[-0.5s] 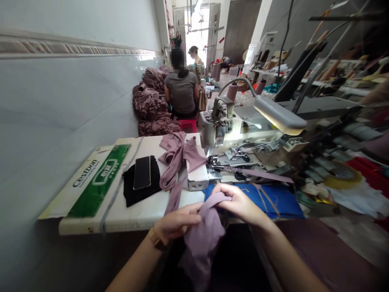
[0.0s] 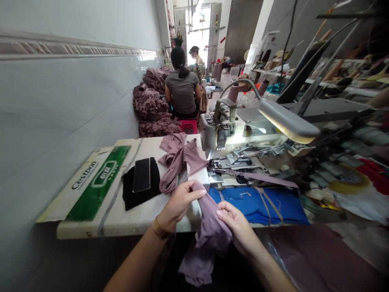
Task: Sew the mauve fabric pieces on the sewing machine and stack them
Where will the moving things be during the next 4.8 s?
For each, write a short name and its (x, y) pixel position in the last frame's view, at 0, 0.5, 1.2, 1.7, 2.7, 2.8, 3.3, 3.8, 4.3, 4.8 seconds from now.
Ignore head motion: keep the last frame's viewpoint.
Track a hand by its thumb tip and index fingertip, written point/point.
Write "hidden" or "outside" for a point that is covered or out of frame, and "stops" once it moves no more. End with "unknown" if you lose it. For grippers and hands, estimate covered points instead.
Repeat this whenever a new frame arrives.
mauve fabric piece: (213, 223) (209, 221) (203, 221) (215, 226) (213, 210) (213, 211) (210, 222) (207, 214) (204, 204) (205, 193)
left hand: (207, 192)/(205, 193) (205, 188)/(206, 188) (209, 170)/(214, 171) (204, 188)/(217, 180) (201, 169)/(207, 168) (202, 180)/(205, 184) (198, 222)/(202, 215) (202, 198)/(200, 201) (201, 169)/(187, 180) (202, 150)/(203, 142)
right hand: (217, 211)/(219, 214) (220, 212)/(219, 215) (210, 227)/(203, 217) (228, 237)/(214, 226) (225, 210)/(220, 209) (227, 212)/(223, 213) (227, 244)/(218, 242) unknown

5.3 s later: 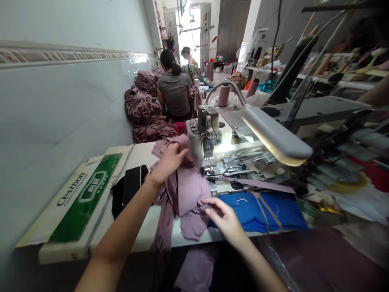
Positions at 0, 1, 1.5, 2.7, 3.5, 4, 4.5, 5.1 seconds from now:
mauve fabric piece: (190, 195) (192, 192) (184, 172) (164, 197) (194, 226) (199, 228) (197, 222) (199, 216)
left hand: (188, 150)/(185, 150) (175, 165)/(176, 169) (171, 135)/(174, 137) (178, 186)/(181, 172) (183, 192)/(191, 188) (195, 192)/(208, 186) (193, 181)/(203, 178) (192, 226)/(214, 252)
right hand: (206, 209)/(203, 204) (219, 219)/(214, 216) (212, 198)/(205, 190) (167, 217)/(168, 211) (210, 226)/(200, 220) (214, 228)/(203, 222) (210, 221)/(201, 215) (219, 229)/(208, 224)

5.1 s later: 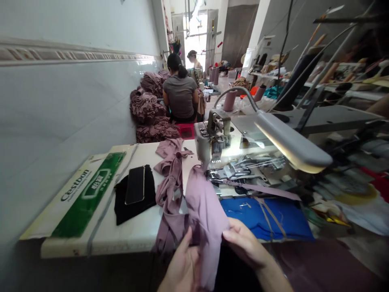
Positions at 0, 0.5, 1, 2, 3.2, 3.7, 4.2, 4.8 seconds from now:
mauve fabric piece: (202, 219) (185, 223) (203, 232) (201, 205) (208, 216) (198, 204) (187, 182) (178, 180)
left hand: (195, 229)/(216, 257) (182, 204)/(183, 208) (194, 218)/(185, 240) (191, 162)/(192, 148) (180, 188)/(180, 195) (180, 180)/(176, 187) (178, 150)/(176, 153) (202, 200)/(210, 194)
right hand: (224, 233)/(211, 228) outside unknown

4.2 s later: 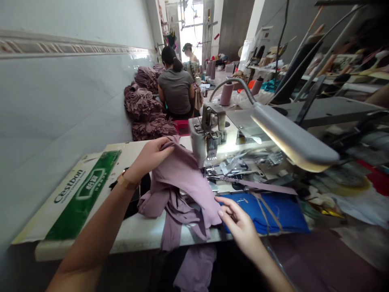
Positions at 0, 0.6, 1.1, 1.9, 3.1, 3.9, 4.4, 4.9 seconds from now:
mauve fabric piece: (182, 180) (173, 179) (167, 180) (163, 188) stops
mauve fabric piece: (196, 268) (196, 268) (196, 268) (211, 285) (204, 249) (212, 240) (211, 240) (217, 241)
left hand: (173, 146)/(172, 150) (199, 197)/(207, 190) (180, 193)/(181, 179) (206, 284)/(212, 280) (208, 203)/(214, 202) (199, 197)/(206, 185) (200, 200)/(214, 190) (198, 187)/(208, 181)
right hand: (220, 209)/(216, 200) (213, 200)/(207, 189) (218, 237)/(214, 242) (222, 265)/(220, 269) (210, 219)/(208, 202) (212, 188)/(211, 189) (215, 245)/(217, 248) (217, 224)/(212, 221)

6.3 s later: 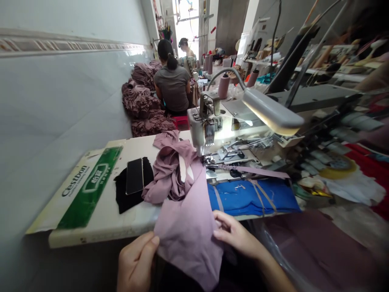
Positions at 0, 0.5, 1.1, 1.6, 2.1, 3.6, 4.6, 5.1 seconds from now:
mauve fabric piece: (191, 230) (194, 225) (198, 221) (199, 206) (195, 192) (192, 175) (172, 191) (195, 213)
left hand: (156, 235)/(153, 259) (174, 216)/(191, 215) (186, 215)/(182, 205) (191, 182)/(189, 173) (186, 159)/(184, 158) (176, 147)/(170, 156) (137, 193)/(138, 172) (200, 178)/(208, 168)
right hand: (213, 231)/(210, 226) (213, 252)/(216, 257) (241, 261)/(242, 265) (231, 231)/(226, 219) (224, 224)/(222, 224) (218, 200)/(214, 201) (203, 191)/(198, 189) (209, 205)/(208, 188)

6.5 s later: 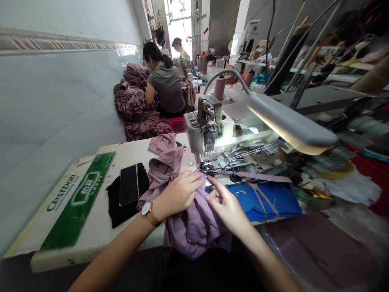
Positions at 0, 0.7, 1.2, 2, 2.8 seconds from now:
mauve fabric piece: (199, 223) (201, 222) (201, 220) (201, 212) (196, 229)
left hand: (194, 188)/(209, 181) (197, 189)/(208, 181) (196, 189)/(209, 181) (207, 233)/(222, 268) (184, 233)/(193, 227)
right hand: (209, 195)/(207, 178) (208, 190)/(204, 175) (209, 190)/(204, 173) (222, 225)/(222, 228) (244, 281)/(230, 276)

